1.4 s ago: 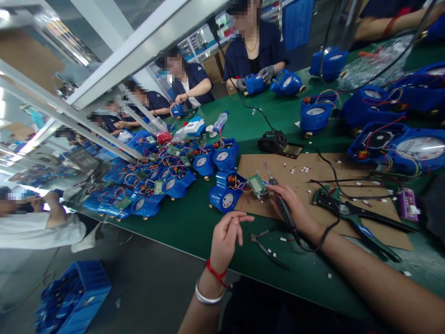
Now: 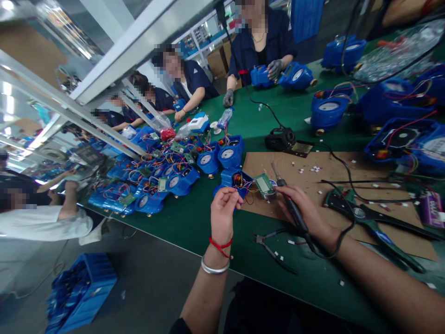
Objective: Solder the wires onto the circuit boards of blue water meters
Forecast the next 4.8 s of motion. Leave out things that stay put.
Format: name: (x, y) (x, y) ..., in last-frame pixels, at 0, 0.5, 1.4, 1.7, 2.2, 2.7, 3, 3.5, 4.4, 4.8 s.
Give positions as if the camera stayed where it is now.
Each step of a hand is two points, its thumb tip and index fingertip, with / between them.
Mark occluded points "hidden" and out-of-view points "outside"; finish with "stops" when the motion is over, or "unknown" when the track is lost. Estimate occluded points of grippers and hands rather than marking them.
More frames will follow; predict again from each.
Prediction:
black soldering iron: (294, 212) (294, 210) (279, 203) (268, 202) (275, 196) (284, 206) (279, 203) (284, 202) (314, 218) (314, 217)
left hand: (238, 193)/(236, 192) (252, 198)/(253, 199) (255, 199)/(265, 197) (251, 200)/(260, 196) (252, 199)/(259, 203) (255, 197)/(256, 191) (255, 194)/(258, 193) stops
right hand: (282, 205)/(276, 189) (283, 204)/(276, 190) (276, 206)/(264, 191) (264, 203)/(253, 191) (267, 197)/(262, 188) (275, 196)/(270, 183) (275, 197)/(265, 184) (276, 194)/(271, 180) (290, 210)/(288, 203) (289, 210)/(286, 204)

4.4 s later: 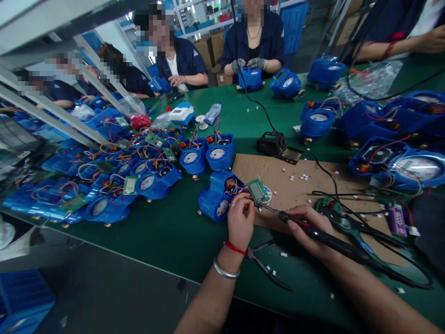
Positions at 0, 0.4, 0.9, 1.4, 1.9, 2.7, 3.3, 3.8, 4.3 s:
black soldering iron: (316, 234) (316, 233) (317, 233) (298, 216) (275, 211) (275, 208) (276, 210) stops
left hand: (250, 204)/(254, 205) (250, 204)/(254, 205) (250, 204)/(253, 205) (251, 204)/(254, 204) (240, 219)/(244, 207) (238, 209)/(234, 205) (239, 207)/(240, 209) (239, 210)/(240, 210) (250, 213)/(254, 211)
right hand: (289, 223)/(287, 216) (288, 223)/(285, 216) (291, 223)/(290, 215) (284, 206)/(281, 198) (266, 203)/(262, 191) (269, 204)/(264, 190) (269, 205)/(264, 191) (268, 204)/(264, 191) (271, 206)/(264, 191)

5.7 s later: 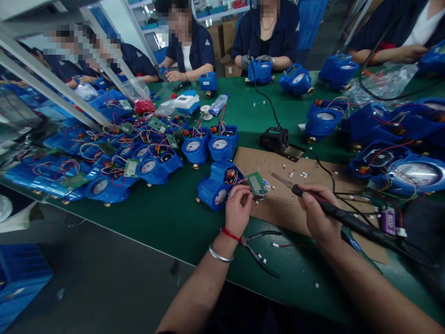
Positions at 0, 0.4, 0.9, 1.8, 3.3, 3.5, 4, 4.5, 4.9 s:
black soldering iron: (327, 206) (319, 206) (317, 206) (325, 204) (294, 137) stops
blue water meter: (218, 186) (218, 186) (218, 186) (218, 186) (218, 186) (224, 182) (218, 195) (209, 231) (205, 249)
green circuit board with display: (257, 184) (257, 184) (257, 184) (257, 184) (257, 184) (257, 184) (248, 177) (238, 190) (230, 200)
left hand: (250, 195)/(253, 195) (251, 195)/(253, 195) (251, 195)/(253, 195) (251, 195)/(253, 196) (218, 199)/(210, 182) (224, 190)/(213, 174) (219, 193)/(208, 186) (203, 232)/(193, 216) (195, 255)/(184, 233)
right hand: (303, 195)/(301, 189) (295, 198)/(295, 197) (291, 198)/(290, 198) (302, 195)/(301, 193) (286, 177)/(282, 173) (283, 176)/(278, 173) (282, 177)/(277, 176) (252, 214)/(247, 208) (244, 225)/(240, 223)

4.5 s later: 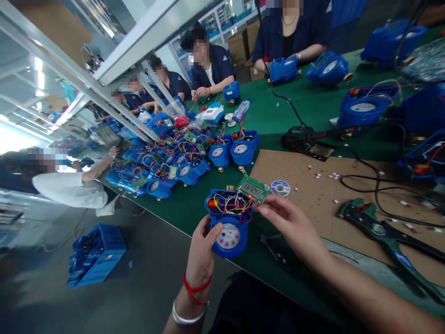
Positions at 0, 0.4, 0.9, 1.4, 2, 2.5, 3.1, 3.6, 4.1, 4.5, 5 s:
blue water meter: (229, 224) (226, 237) (220, 241) (216, 244) (214, 243) (216, 243) (216, 243) (214, 239) (199, 203) (198, 195) (196, 196)
green circuit board with display: (253, 190) (245, 199) (237, 203) (226, 203) (224, 203) (227, 203) (232, 206) (229, 204) (213, 180) (213, 178) (211, 175)
left hand: (222, 222)/(216, 210) (216, 239)/(210, 223) (207, 245)/(203, 229) (200, 247)/(196, 231) (199, 245)/(197, 231) (202, 246)/(199, 230) (204, 245)/(200, 231) (201, 240)/(201, 228) (188, 200)/(195, 200) (185, 191)/(195, 192) (180, 211)/(182, 208)
right hand: (260, 210)/(258, 205) (253, 218)/(251, 217) (242, 226)/(241, 219) (227, 215)/(228, 213) (223, 217)/(224, 210) (227, 219)/(227, 213) (228, 222)/(224, 210) (231, 207)/(225, 209) (213, 183)/(214, 178) (214, 183)/(215, 179) (211, 179)/(212, 176)

